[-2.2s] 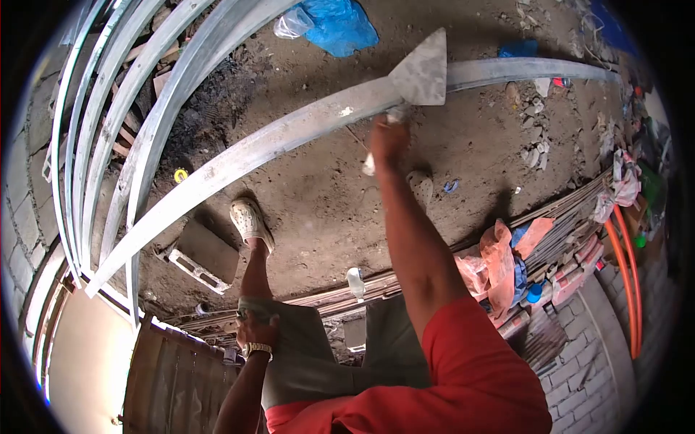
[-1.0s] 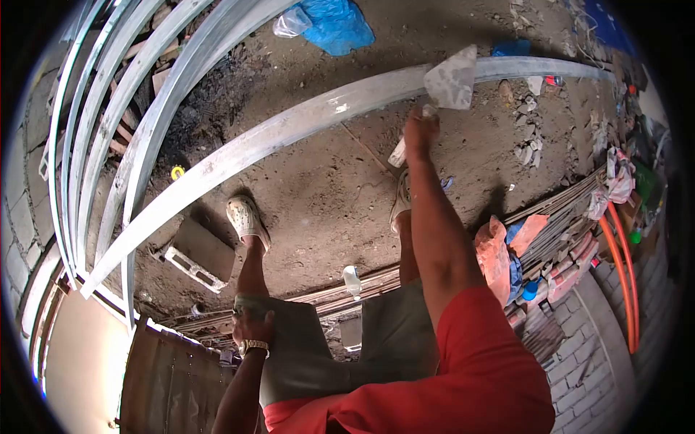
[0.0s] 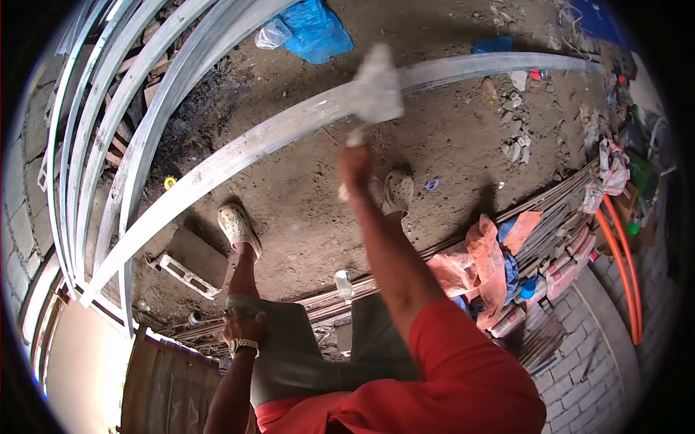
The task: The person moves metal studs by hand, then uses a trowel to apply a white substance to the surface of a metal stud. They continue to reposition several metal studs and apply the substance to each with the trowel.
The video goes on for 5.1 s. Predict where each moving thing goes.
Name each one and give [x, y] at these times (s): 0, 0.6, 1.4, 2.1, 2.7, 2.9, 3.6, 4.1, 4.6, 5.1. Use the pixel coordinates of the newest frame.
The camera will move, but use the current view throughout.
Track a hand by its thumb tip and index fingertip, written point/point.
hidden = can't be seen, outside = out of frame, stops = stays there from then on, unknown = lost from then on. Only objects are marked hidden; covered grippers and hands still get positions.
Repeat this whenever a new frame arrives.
metal trowel with white handle: [375, 100] [363, 105] [316, 104] [391, 96] [293, 120] [330, 97] [349, 105] [229, 143] [298, 132] [413, 90]
left hand: [260, 316]/[235, 309] [258, 319]/[230, 312] [257, 321]/[230, 313] [252, 322]/[226, 315] [252, 319]/[227, 312] [253, 320]/[227, 313] [247, 320]/[222, 313] [238, 322]/[217, 317] [245, 324]/[221, 317] [254, 321]/[227, 313]
right hand: [344, 142]/[357, 139] [347, 144]/[359, 142] [316, 150]/[326, 146] [350, 130]/[360, 136] [286, 167]/[296, 160] [319, 144]/[326, 143] [307, 148]/[315, 150] [232, 187]/[247, 183] [280, 174]/[293, 172] [388, 121]/[399, 126]

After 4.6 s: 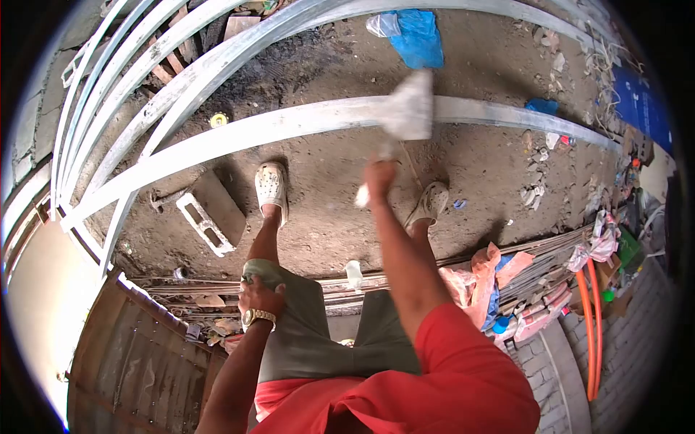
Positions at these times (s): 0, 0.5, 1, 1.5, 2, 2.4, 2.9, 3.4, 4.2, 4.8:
metal trowel with white handle: [404, 119] [491, 124] [501, 125] [315, 123] [411, 137] [407, 136] [372, 130] [354, 129] [351, 130] [326, 128]
left hand: [282, 288]/[252, 276] [294, 286]/[263, 272] [300, 284]/[270, 269] [289, 285]/[259, 271] [278, 290]/[248, 277] [283, 291]/[253, 280] [284, 290]/[252, 280] [281, 289]/[251, 279] [284, 291]/[253, 281] [287, 290]/[256, 280]
right hand: [376, 149]/[382, 152] [466, 140]/[469, 147] [474, 139]/[478, 145] [312, 166]/[326, 161] [401, 173]/[408, 170] [417, 160]/[425, 154] [383, 151]/[391, 145] [369, 148]/[379, 141] [364, 151]/[377, 148] [355, 154]/[367, 150]

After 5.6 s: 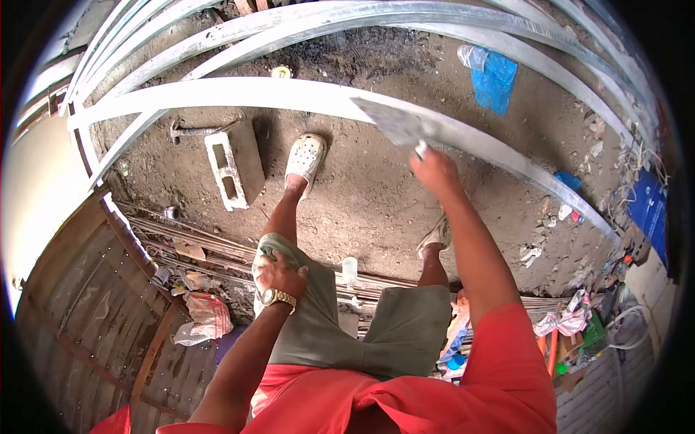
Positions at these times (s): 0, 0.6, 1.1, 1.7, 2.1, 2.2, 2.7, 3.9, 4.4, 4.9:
metal trowel with white handle: [401, 128] [404, 129] [406, 132] [400, 137] [452, 144] [463, 138] [418, 109] [369, 95] [388, 95] [391, 90]
left hand: [304, 272]/[273, 252] [306, 271]/[276, 251] [304, 271]/[275, 250] [304, 270]/[274, 250] [298, 266]/[269, 248] [293, 265]/[265, 246] [277, 259]/[252, 240] [289, 264]/[262, 242] stops
right hand: [415, 160]/[423, 159] [412, 163]/[421, 163] [415, 162]/[424, 163] [413, 162]/[424, 164] [432, 173]/[434, 179] [449, 165]/[443, 173] [386, 131]/[393, 140] [349, 127]/[366, 130] [368, 125]/[385, 131] [377, 123]/[392, 129]

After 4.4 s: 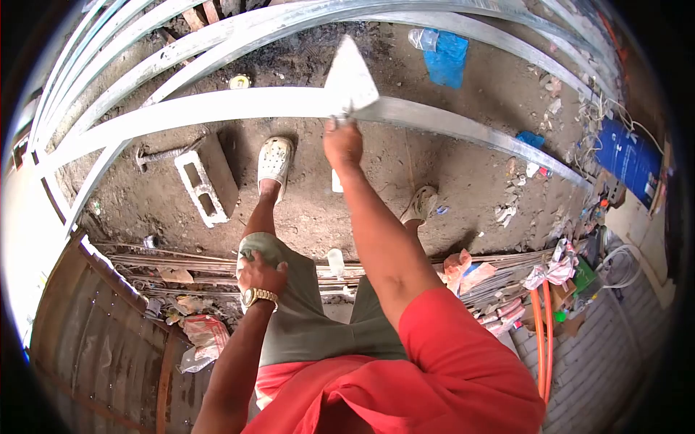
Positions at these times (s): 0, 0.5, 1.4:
metal trowel with white handle: [350, 89] [353, 84] [300, 83]
right hand: [335, 121]/[351, 124] [344, 117]/[358, 121] [299, 116]/[315, 116]

